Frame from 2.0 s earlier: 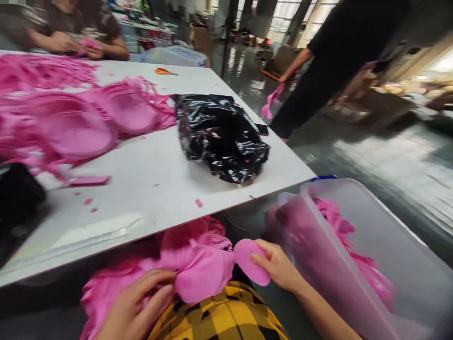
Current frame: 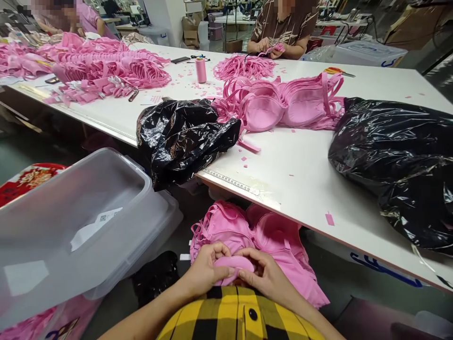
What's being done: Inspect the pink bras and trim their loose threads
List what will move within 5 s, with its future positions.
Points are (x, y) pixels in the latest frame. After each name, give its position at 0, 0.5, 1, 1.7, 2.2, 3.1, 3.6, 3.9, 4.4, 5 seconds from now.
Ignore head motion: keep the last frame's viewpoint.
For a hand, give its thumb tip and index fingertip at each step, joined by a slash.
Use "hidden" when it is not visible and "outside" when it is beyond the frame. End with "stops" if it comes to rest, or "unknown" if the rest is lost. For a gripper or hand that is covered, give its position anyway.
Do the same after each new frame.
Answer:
pink bra: (253, 257) (253, 257) (253, 257) (253, 257) (253, 257) (238, 256) (231, 257) (228, 256) (231, 256) (234, 255)
pink oval bra pad: (234, 268) (228, 264) (235, 261) (233, 262) (229, 267) (200, 247) hidden hidden hidden hidden
right hand: (237, 272)/(233, 259) (240, 263)/(234, 265) (244, 274)/(235, 261) (235, 260)/(238, 260) (235, 267)/(244, 272) (220, 233)/(225, 243) (213, 229)/(218, 235) (217, 231)/(222, 238) (219, 230)/(221, 234) (212, 224)/(214, 227)

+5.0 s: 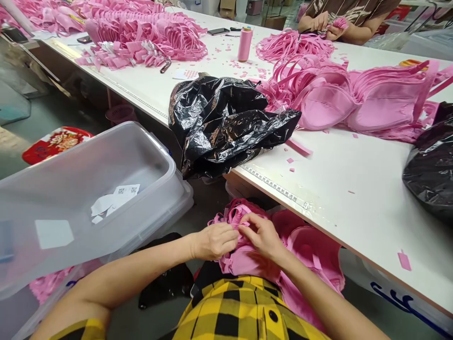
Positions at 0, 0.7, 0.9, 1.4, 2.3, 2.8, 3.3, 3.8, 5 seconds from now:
left hand: (236, 249)/(235, 248) (233, 247)/(233, 248) (241, 236)/(243, 238) (232, 238)/(242, 234) (244, 235)/(247, 240) (246, 234)/(253, 234) (244, 227)/(247, 227) (238, 229)/(246, 228) (246, 233)/(255, 236)
right hand: (241, 226)/(242, 229) (244, 238)/(244, 246) (245, 234)/(245, 243) (244, 232)/(244, 240) (253, 224)/(247, 217) (248, 213)/(245, 217) (251, 227)/(250, 232) (246, 227)/(244, 231) (255, 217)/(258, 226)

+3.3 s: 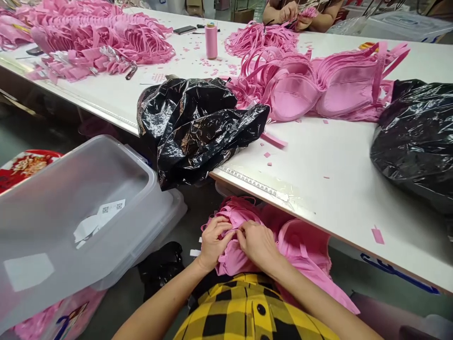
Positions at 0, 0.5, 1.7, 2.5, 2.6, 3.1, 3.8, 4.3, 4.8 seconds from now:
pink bra: (255, 257) (250, 256) (258, 259) (255, 261) (255, 262) (253, 250) (253, 252) (257, 246) (261, 244)
left hand: (233, 229)/(235, 229) (226, 233)/(233, 230) (233, 236)/(242, 237) (233, 234)/(238, 237) (233, 232)/(237, 237) (234, 231)/(232, 235) (232, 233)/(235, 235) (228, 236)/(228, 239) (226, 238)/(229, 240)
right hand: (239, 228)/(240, 232) (234, 229)/(234, 233) (241, 218)/(244, 227) (233, 217)/(239, 233) (233, 218)/(238, 234) (242, 241)/(238, 245) (239, 231)/(236, 237) (238, 238)/(237, 246) (237, 248)/(232, 253)

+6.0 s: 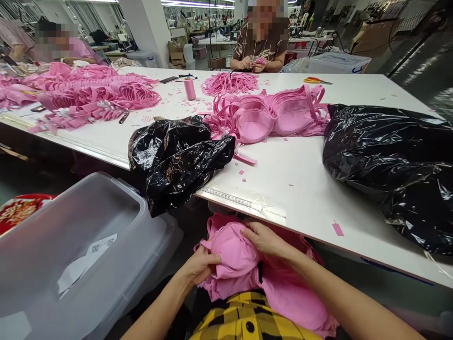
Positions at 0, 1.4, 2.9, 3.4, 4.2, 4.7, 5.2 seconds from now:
pink bra: (249, 264) (248, 266) (255, 279) (254, 284) (247, 273) stops
left hand: (225, 260)/(229, 235) (231, 274)/(233, 255) unknown
right hand: (241, 229)/(244, 240) (248, 241)/(243, 232) (256, 259)/(251, 253) (243, 249)/(257, 262) (240, 268)/(233, 269) (233, 278)/(231, 291) (251, 256)/(249, 252)

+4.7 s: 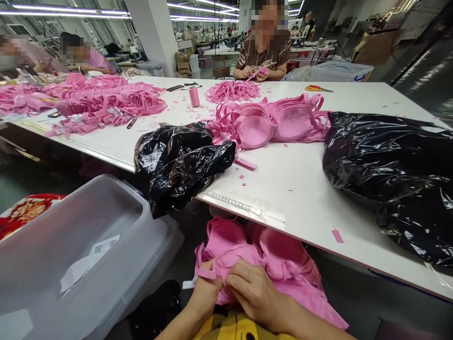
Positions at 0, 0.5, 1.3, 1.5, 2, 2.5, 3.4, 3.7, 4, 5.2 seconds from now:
pink bra: (248, 276) (245, 274) (246, 270) (246, 267) (246, 264) (247, 265) (256, 270) (256, 267) (255, 266) (247, 267)
left hand: (237, 272)/(236, 269) (222, 260)/(224, 255) (216, 258)/(216, 264) (215, 255)/(214, 262) (222, 260)/(224, 256) (221, 257)/(225, 259) (229, 261)/(227, 258) (228, 256)/(227, 257) (235, 255)/(234, 251) unknown
right hand: (231, 281)/(230, 294) (250, 259)/(248, 256) (249, 244)/(249, 250) (247, 243)/(248, 252) (249, 242)/(244, 242) (249, 240)/(247, 247) (261, 247)/(262, 256) (261, 245)/(260, 251) (256, 246)/(253, 247) (239, 268)/(235, 270)

